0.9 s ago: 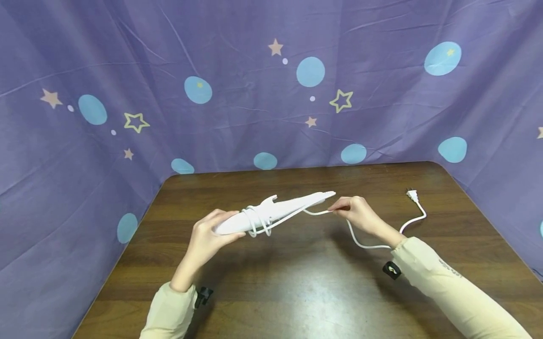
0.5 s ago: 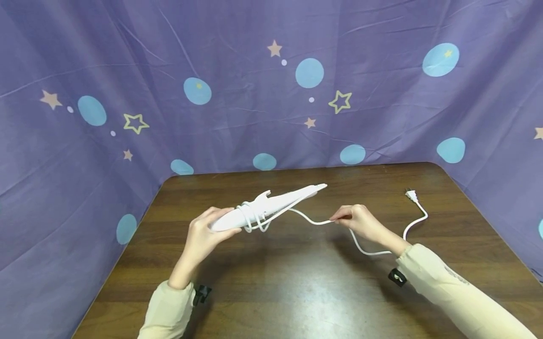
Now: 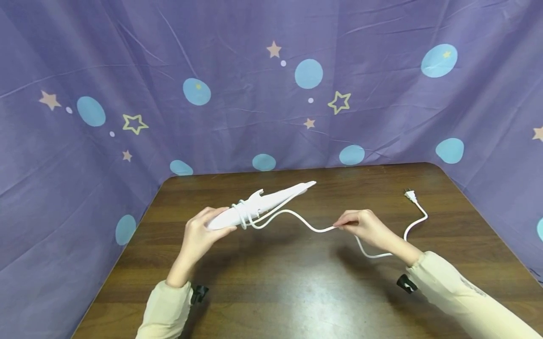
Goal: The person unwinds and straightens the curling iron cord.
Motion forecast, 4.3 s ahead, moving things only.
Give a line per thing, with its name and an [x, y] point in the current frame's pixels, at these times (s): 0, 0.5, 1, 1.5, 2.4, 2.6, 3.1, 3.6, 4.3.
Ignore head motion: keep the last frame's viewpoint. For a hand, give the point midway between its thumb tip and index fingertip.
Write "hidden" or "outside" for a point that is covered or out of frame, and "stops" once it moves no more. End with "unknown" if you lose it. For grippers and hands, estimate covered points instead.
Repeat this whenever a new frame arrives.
white curling iron with cord: [258, 206] [256, 207] [257, 214] [263, 228] [264, 240] [261, 236] [252, 222] [247, 216] [245, 213]
left hand: [224, 219] [223, 220] [224, 225] [230, 236] [230, 244] [226, 242] [216, 232] [214, 228] [213, 227]
right hand: [331, 227] [337, 221] [340, 205] [341, 189] [349, 174] [350, 176] [352, 189] [353, 207] [353, 227]

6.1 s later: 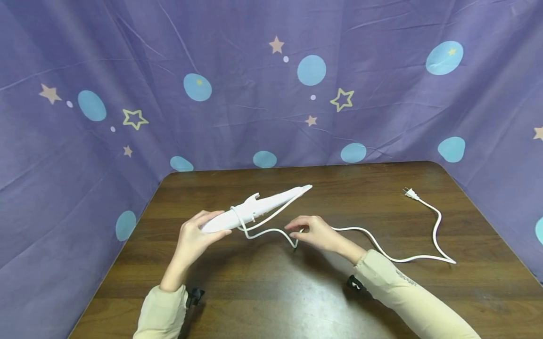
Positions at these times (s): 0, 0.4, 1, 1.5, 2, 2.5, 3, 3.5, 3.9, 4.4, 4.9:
white curling iron with cord: [253, 209] [253, 209] [254, 210] [253, 211] [252, 214] [253, 218] [254, 225] [253, 224] [247, 215] [229, 204] [212, 201]
left hand: [220, 223] [221, 223] [221, 223] [220, 224] [219, 226] [219, 229] [219, 234] [218, 233] [212, 229] [196, 223] [179, 224]
right hand: [282, 232] [269, 231] [266, 233] [269, 240] [278, 231] [288, 211] [300, 197] [312, 193] [315, 197] [321, 197] [331, 193]

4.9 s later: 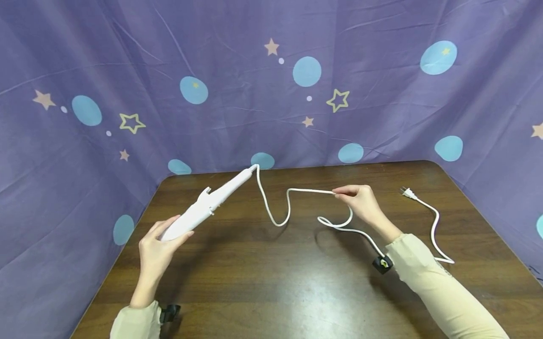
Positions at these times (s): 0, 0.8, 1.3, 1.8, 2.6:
white curling iron with cord: [210, 203] [207, 203] [208, 203] [214, 206] [219, 213]
left hand: [176, 226] [180, 222] [182, 223] [188, 224] [193, 227]
right hand: [328, 194] [315, 227] [307, 246] [298, 259] [293, 258]

